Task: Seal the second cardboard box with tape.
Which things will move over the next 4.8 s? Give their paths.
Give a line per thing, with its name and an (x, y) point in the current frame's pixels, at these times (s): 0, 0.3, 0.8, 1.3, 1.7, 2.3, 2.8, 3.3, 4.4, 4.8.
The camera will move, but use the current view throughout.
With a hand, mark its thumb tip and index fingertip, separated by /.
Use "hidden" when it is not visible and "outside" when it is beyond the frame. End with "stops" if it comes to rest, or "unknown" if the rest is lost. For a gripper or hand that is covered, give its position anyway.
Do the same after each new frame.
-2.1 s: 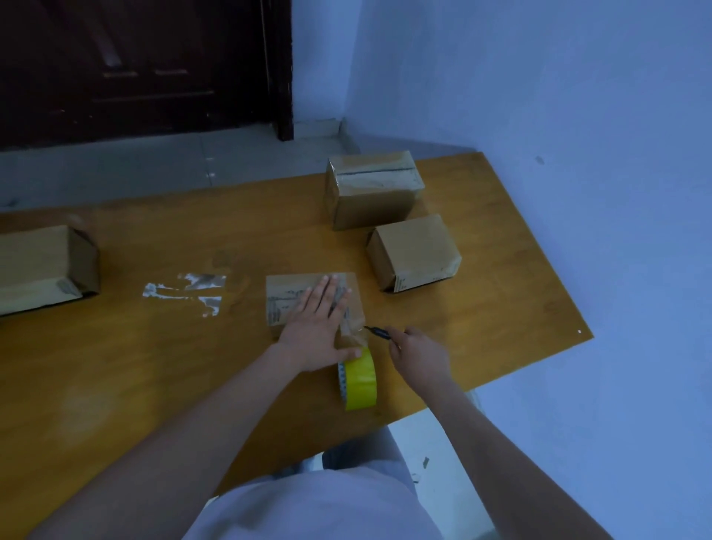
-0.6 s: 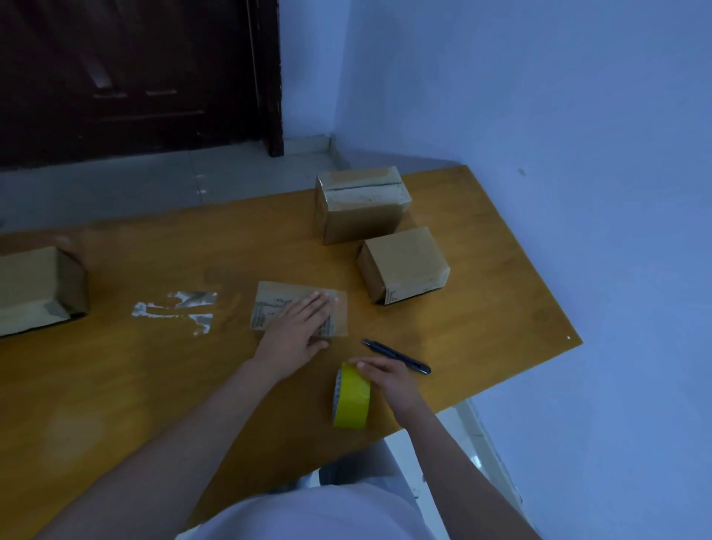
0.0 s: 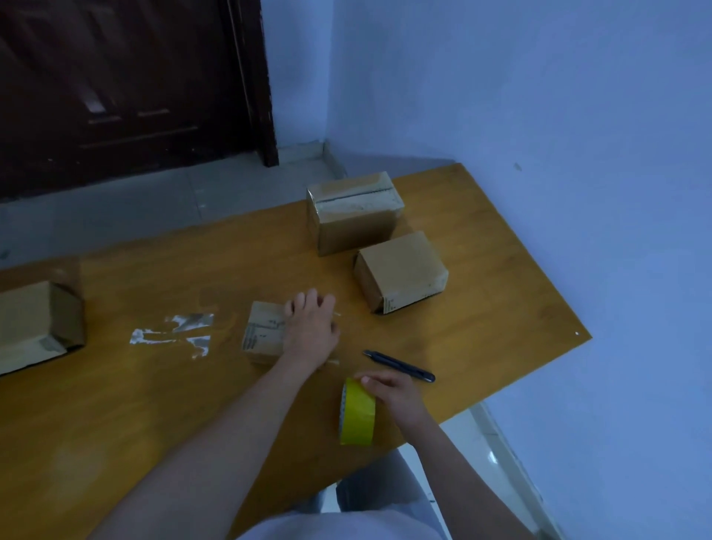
small printed cardboard box: (287, 332) (284, 332) (285, 329) (285, 330) (285, 331) (276, 342) (271, 339) (268, 346) stops
yellow tape roll: (357, 412) (357, 411) (356, 411) (356, 410) (355, 411) (353, 408) (357, 393) (337, 348) (330, 391) (327, 393)
left hand: (334, 321)/(329, 308) (346, 320)/(336, 318) (339, 306)/(345, 304) (312, 381)/(315, 364) (320, 370)/(331, 338) (269, 376)/(278, 387) (268, 367)/(283, 310) (319, 299)/(307, 317) (294, 281)/(291, 292) (296, 290)/(295, 293)
right hand: (360, 380)/(353, 376) (359, 379)/(352, 376) (361, 377)/(351, 374) (361, 375)/(351, 373) (362, 378)/(354, 373) (356, 373)/(348, 371) (355, 361)/(348, 359) (324, 297)/(315, 301) (320, 372)/(329, 390) (321, 378)/(323, 381)

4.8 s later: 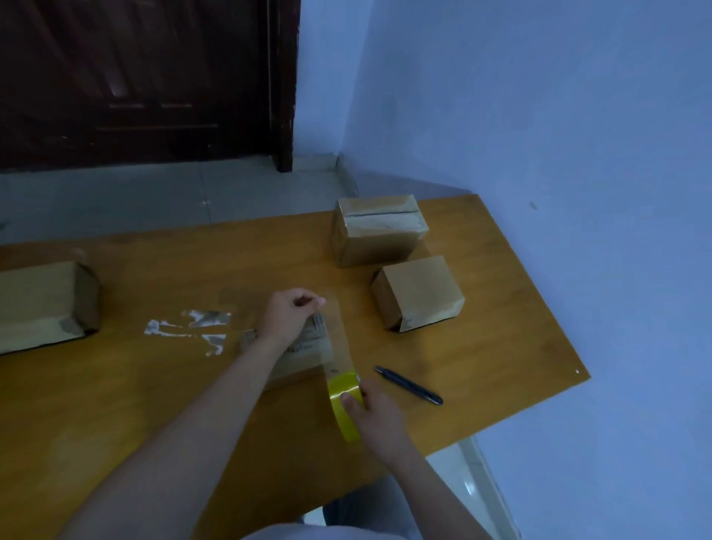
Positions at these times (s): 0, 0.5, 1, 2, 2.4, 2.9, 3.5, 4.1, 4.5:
small printed cardboard box: (286, 350) (286, 350) (286, 350) (286, 350) (299, 350) (300, 335) (296, 329) (293, 326) (292, 325)
yellow tape roll: (347, 405) (349, 401) (353, 400) (345, 403) (339, 398) (335, 387) (346, 389) (347, 407) (347, 403)
left hand: (323, 299)/(322, 302) (322, 295)/(317, 280) (318, 290)/(317, 292) (315, 296)/(314, 301) (314, 313)/(304, 318) (316, 274)/(314, 270) (343, 357)/(337, 321) (351, 382)/(331, 312) (345, 374)/(329, 310)
right hand: (342, 390)/(342, 393) (344, 386)/(345, 393) (347, 383)/(347, 394) (341, 385)/(339, 394) (327, 371)/(334, 373) (331, 362)/(332, 370) (340, 363)/(339, 383) (379, 357)/(394, 359) (402, 381)/(404, 378)

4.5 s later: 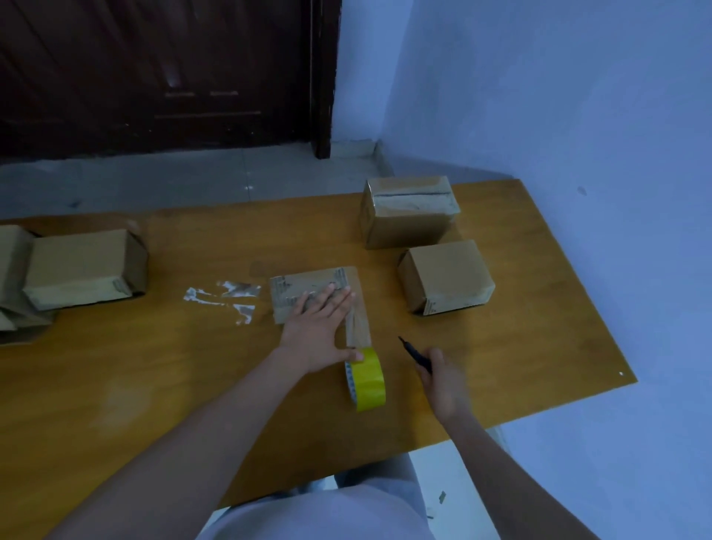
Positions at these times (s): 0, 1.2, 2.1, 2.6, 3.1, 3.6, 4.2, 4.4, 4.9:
yellow tape roll: (365, 379) (367, 390) (369, 400) (371, 396) (386, 374) (389, 374) (387, 375) (387, 372) (385, 370)
black pen-shaped cutter: (424, 363) (423, 342) stops
left hand: (365, 350)/(352, 287) (371, 361)/(354, 288) (370, 372)/(351, 290) (371, 360)/(352, 291) (357, 312)/(348, 301) (345, 325)/(345, 287) (353, 287)/(333, 277) (349, 278)/(335, 275) (359, 280)/(348, 289)
right hand: (423, 364)/(425, 362) (361, 345)/(358, 347) (364, 359)/(363, 364) (361, 356)/(361, 362) (392, 336)/(389, 346) (392, 336)/(392, 348) (391, 337)/(389, 347) (391, 335)/(393, 346) (393, 333)/(393, 343)

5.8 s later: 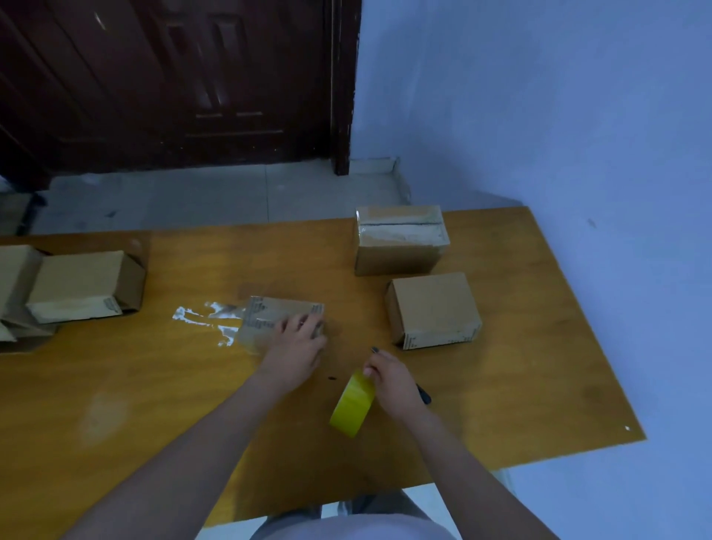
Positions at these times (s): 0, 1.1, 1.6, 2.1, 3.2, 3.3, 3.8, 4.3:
small printed cardboard box: (283, 326) (283, 333) (292, 337) (305, 318) (282, 345) stops
yellow tape roll: (353, 404) (338, 398) (341, 391) (349, 378) (358, 380) (354, 370) (341, 332) (319, 288)
left hand: (308, 368)/(310, 358) (246, 336)/(247, 339) (249, 349)/(249, 341) (254, 348)/(250, 343) (276, 375)/(230, 313) (255, 363)/(220, 299) (341, 281)/(329, 288) (278, 251)/(290, 273)
right hand: (366, 365)/(367, 377) (349, 362)/(354, 375) (356, 363)/(356, 374) (358, 350)/(358, 362) (373, 354)/(368, 359) (367, 344)/(363, 351) (333, 265)/(339, 277) (334, 270)/(334, 250)

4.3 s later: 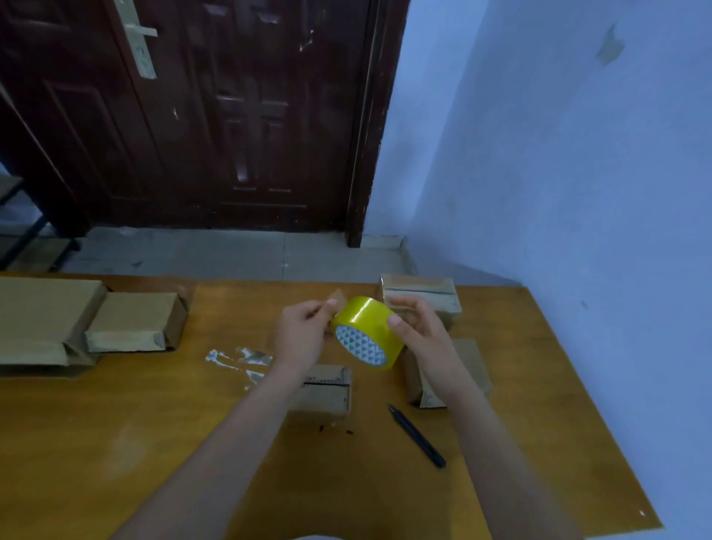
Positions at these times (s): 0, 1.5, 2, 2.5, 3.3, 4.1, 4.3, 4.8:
small printed cardboard box: (316, 391) (310, 386) (312, 392) (312, 391) (310, 393) (310, 401) (311, 405) (296, 387)
yellow tape roll: (367, 332) (390, 380) (381, 395) (379, 409) (371, 418) (349, 455) (336, 468) (325, 455)
left hand: (333, 300)/(343, 319) (266, 372)/(271, 373) (263, 374)/(267, 377) (266, 373)/(265, 374) (267, 376)/(265, 378) (284, 370)/(287, 380) (282, 364)/(282, 367) (315, 411)/(320, 397)
right hand: (386, 315)/(382, 302) (369, 369)/(383, 371) (358, 381)/(369, 382) (355, 389)/(369, 393) (353, 394)/(364, 390) (338, 422)/(350, 430) (332, 433)/(340, 445) (329, 437)/(327, 439)

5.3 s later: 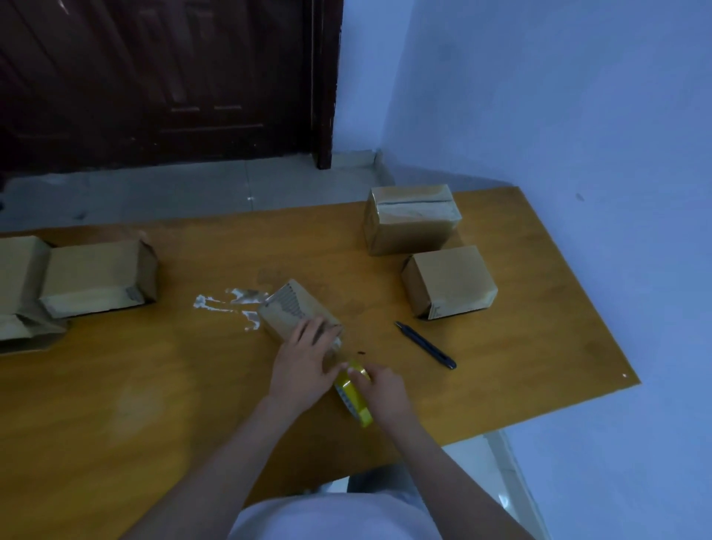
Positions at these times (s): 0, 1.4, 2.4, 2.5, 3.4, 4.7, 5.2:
small printed cardboard box: (299, 318) (300, 318) (300, 314) (299, 315) (304, 339) (314, 352) (314, 352)
yellow tape roll: (355, 394) (362, 391) (359, 395) (360, 396) (391, 383) (379, 338) (375, 385)
black pen-shaped cutter: (426, 345) (381, 340) (387, 338) stops
left hand: (347, 359)/(339, 323) (353, 364)/(325, 325) (330, 342)/(326, 322) (330, 342)/(326, 322) (362, 359)/(351, 337) (330, 261)/(321, 270) (328, 292)/(325, 310)
right hand: (351, 364)/(355, 380) (396, 357)/(381, 348) (355, 378)/(347, 368) (357, 372)/(353, 368) (389, 360)/(388, 363) (376, 311)/(397, 341) (366, 358)/(389, 380)

